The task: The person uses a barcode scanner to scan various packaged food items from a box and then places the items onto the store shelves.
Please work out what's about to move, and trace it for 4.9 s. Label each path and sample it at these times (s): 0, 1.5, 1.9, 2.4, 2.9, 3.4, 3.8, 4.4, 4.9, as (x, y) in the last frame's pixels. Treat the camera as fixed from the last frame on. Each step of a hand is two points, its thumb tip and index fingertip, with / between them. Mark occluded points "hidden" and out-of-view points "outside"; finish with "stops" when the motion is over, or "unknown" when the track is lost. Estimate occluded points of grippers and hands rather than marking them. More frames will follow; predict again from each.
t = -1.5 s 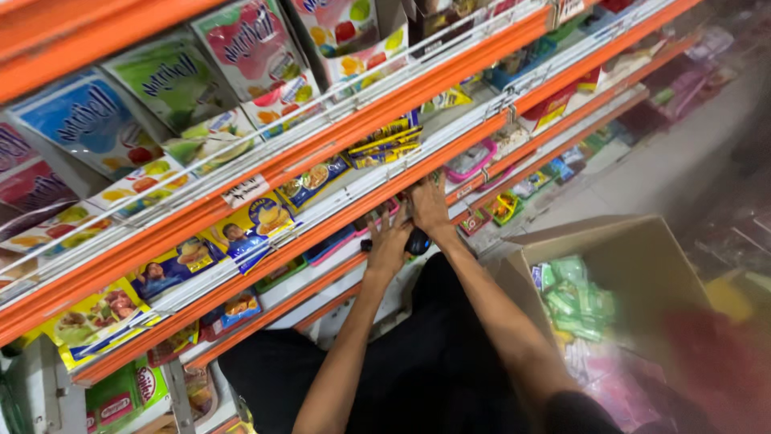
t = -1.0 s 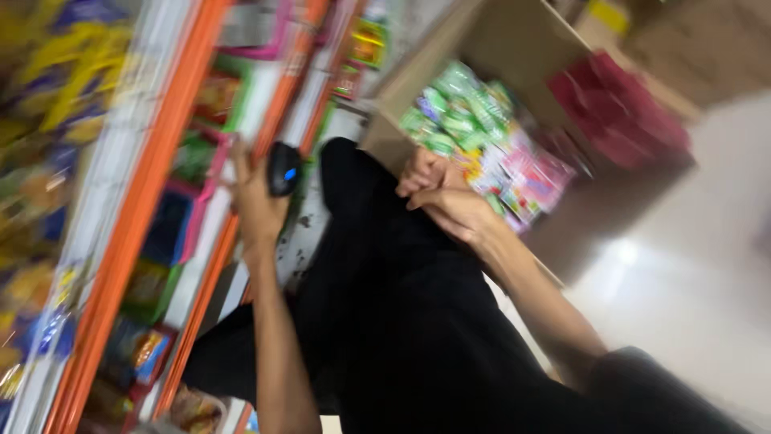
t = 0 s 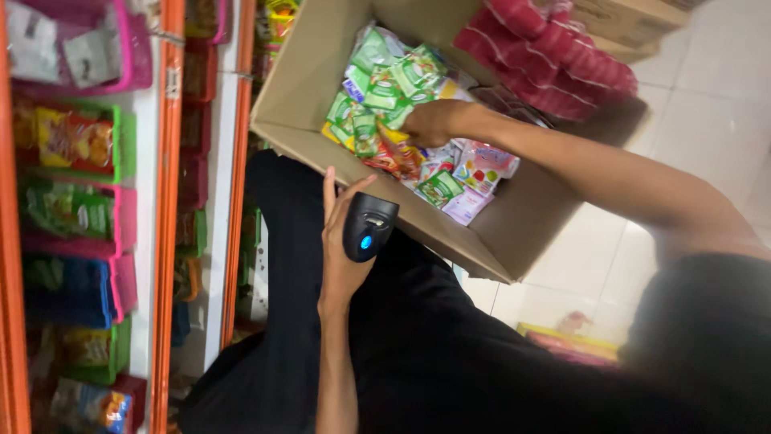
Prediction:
black barcode scanner: (369, 227) (263, 299) (248, 393) (241, 408) (178, 407) (162, 379) (173, 385) (211, 377) (206, 388)
yellow and blue Blue Band sachet strip: hidden (310, 253) (300, 305) (278, 375) (239, 384) (207, 372) (179, 332) (198, 316) (179, 323)
left hand: (380, 218)/(372, 189) (308, 285)/(296, 282) (277, 360)/(266, 353) (241, 384)/(237, 383) (204, 391)/(194, 388) (188, 373)/(179, 356) (188, 396)/(178, 364) (235, 387)/(234, 355) (227, 392)/(201, 353)
right hand: (412, 143)/(418, 136) (325, 269)/(307, 212) (314, 304)/(288, 260) (296, 377)/(284, 370) (285, 407)/(280, 394) (228, 389)/(209, 367) (184, 341)/(174, 333) (220, 337)/(197, 323) (201, 347)/(177, 334)

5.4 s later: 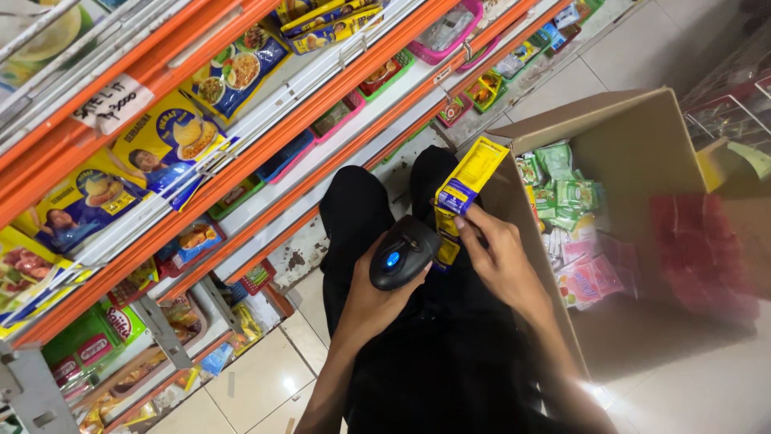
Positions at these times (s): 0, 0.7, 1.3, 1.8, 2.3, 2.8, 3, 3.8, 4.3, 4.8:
black barcode scanner: (404, 253) (422, 255) (418, 254) (416, 253) (418, 273) (410, 269) (418, 244) (461, 251) (397, 287) (323, 263)
yellow and blue Blue Band sachet strip: (461, 193) (480, 188) (498, 193) (489, 223) (502, 223) (497, 228) (488, 286) (570, 202) (461, 276) (397, 281)
left hand: (430, 266)/(420, 242) (443, 267)/(421, 228) (440, 267)/(431, 236) (444, 275)/(434, 230) (435, 290)/(422, 262) (434, 291)/(419, 252) (441, 260)/(420, 205) (489, 286)/(486, 264) (457, 295)/(448, 274) (390, 261)/(385, 252)
right hand: (457, 224)/(450, 205) (473, 206)/(488, 159) (498, 206)/(518, 153) (489, 206)/(488, 187) (496, 198)/(507, 158) (499, 198)/(501, 164) (482, 239)/(450, 231) (712, 190)/(531, 150) (441, 322)/(419, 260) (403, 296)/(388, 268)

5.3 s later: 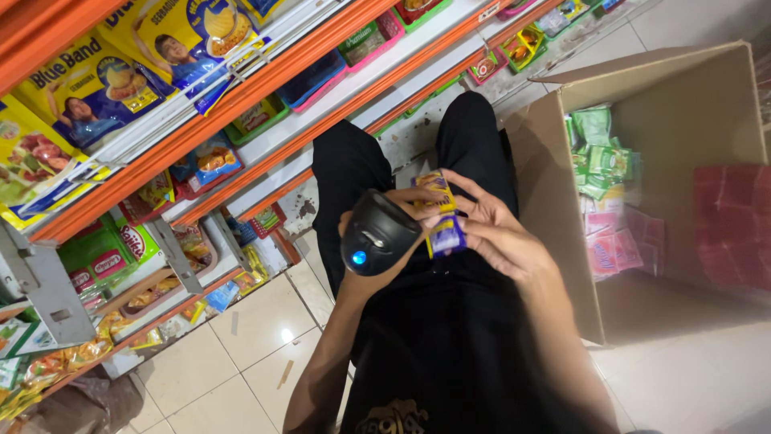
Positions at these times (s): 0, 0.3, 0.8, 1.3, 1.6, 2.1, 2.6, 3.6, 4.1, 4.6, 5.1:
black barcode scanner: (378, 233) (401, 221) (383, 15) (396, 22) (402, 26) (514, 194) (539, 263) (446, 260) (409, 265) (412, 230) (403, 174)
yellow and blue Blue Band sachet strip: (440, 217) (458, 192) outside outside outside stops
red and yellow mayonnaise pouch: hidden hidden hidden hidden hidden (557, 188) (557, 188) (586, 158) (486, 195) (502, 160) (493, 157)
left hand: (435, 217)/(431, 208) (462, 225)/(457, 206) (389, 39)/outside (375, 70)/outside (370, 63)/outside (524, 216)/(511, 169) (532, 265)/(550, 253) (464, 286)/(465, 265) (426, 284)/(420, 275) (430, 248)/(423, 242) (452, 197)/(441, 176)
right hand: (455, 220)/(441, 176) (450, 209)/(453, 163) outside outside outside (489, 268)/(539, 184) (544, 205)/(549, 198) (584, 172)/(588, 152) (485, 205)/(468, 177) (507, 161)/(494, 138) (478, 177)/(484, 138)

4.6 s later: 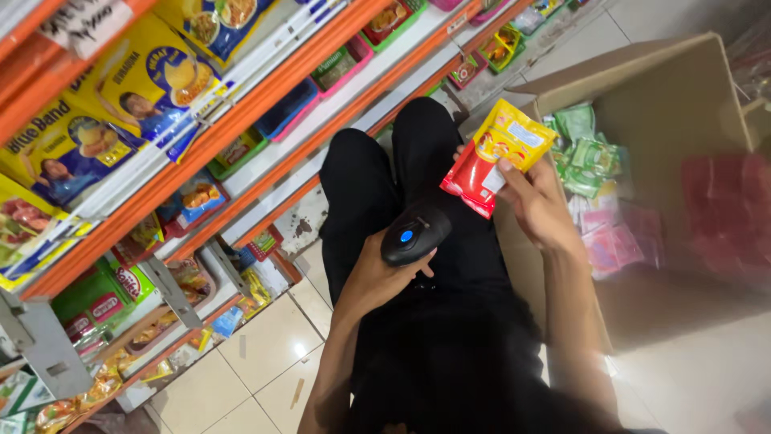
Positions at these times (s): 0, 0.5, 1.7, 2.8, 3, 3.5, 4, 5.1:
black barcode scanner: (416, 235) (401, 181) (404, 222) (386, 161) (414, 111) (429, 76) (440, 89) (445, 94)
red and yellow mayonnaise pouch: (498, 158) (489, 154) (504, 137) (449, 146) (449, 57) (460, 31) (410, 31) (411, 39)
left hand: (435, 251)/(428, 245) (452, 199)/(439, 179) (429, 238)/(418, 237) (431, 164)/(422, 148) (418, 128)/(407, 92) (415, 97)/(420, 49) (421, 114)/(422, 72) (418, 113)/(429, 71)
right hand: (502, 159)/(486, 137) (475, 177)/(477, 138) (496, 153)/(517, 113) (439, 162)/(453, 111) (446, 58)/(448, 36) (466, 27)/(461, 8) (417, 12)/outside (433, 26)/outside

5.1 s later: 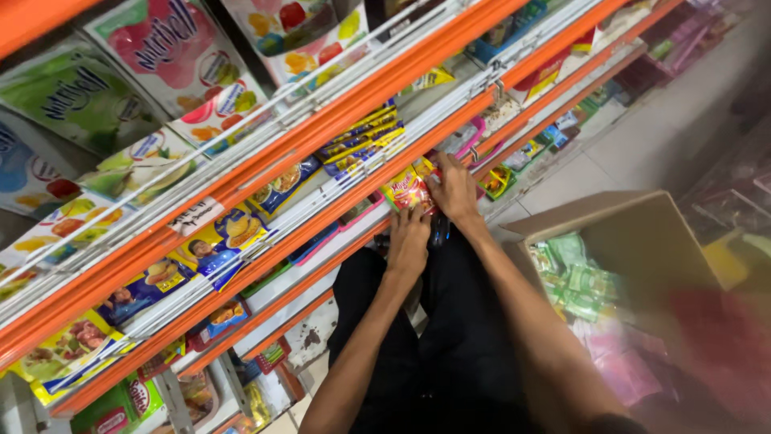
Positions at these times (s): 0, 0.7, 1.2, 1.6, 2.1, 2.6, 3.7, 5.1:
black barcode scanner: (440, 229) (531, 355) (500, 338) (499, 334) (482, 352) outside (398, 263) (447, 268)
red and yellow mayonnaise pouch: hidden hidden hidden (598, 339) (574, 374) (581, 402) (414, 184) (419, 183)
left hand: (417, 244)/(425, 211) (528, 353)/(543, 336) (509, 339)/(526, 331) (529, 342)/(533, 326) (534, 393)/(512, 374) outside/(472, 433) (422, 274)/(415, 267) (467, 286)/(464, 269)
right hand: (427, 179)/(434, 158) (535, 314)/(538, 309) (499, 336)/(502, 321) (612, 334)/(595, 335) (656, 355)/(586, 325) (636, 391)/(566, 361) (422, 205)/(431, 178) (524, 282)/(526, 262)

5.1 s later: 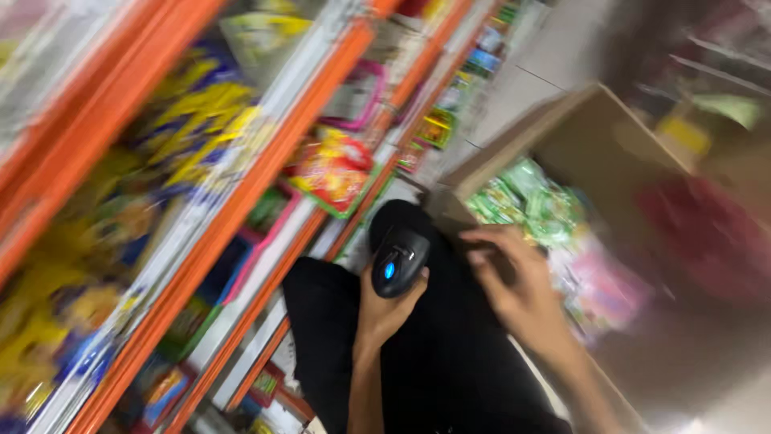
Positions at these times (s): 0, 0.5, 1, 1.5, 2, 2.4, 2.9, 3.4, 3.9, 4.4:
black barcode scanner: (399, 260) (520, 309) (497, 297) (470, 285) (425, 335) (395, 328) (388, 326) (385, 320) (371, 306) (384, 336)
red and yellow mayonnaise pouch: (553, 249) (553, 249) (545, 237) outside (429, 297) (396, 309) (399, 303) (397, 306) (376, 340) (398, 304)
left hand: (424, 272)/(417, 256) (523, 312)/(530, 278) (518, 297)/(512, 279) (519, 310)/(503, 284) (431, 322)/(419, 299) (416, 330)/(401, 321) (406, 328)/(395, 324) (408, 321)/(401, 322) (407, 294)/(396, 296) (412, 342)/(408, 341)
right hand: (472, 259)/(469, 236) (507, 281)/(509, 279) (485, 273)/(489, 267) (572, 276)/(575, 262) (418, 209)/(403, 225) (408, 217)/(399, 240) (422, 203)/(394, 234) (422, 205)/(392, 233) (417, 203)/(395, 236) (426, 194)/(397, 237)

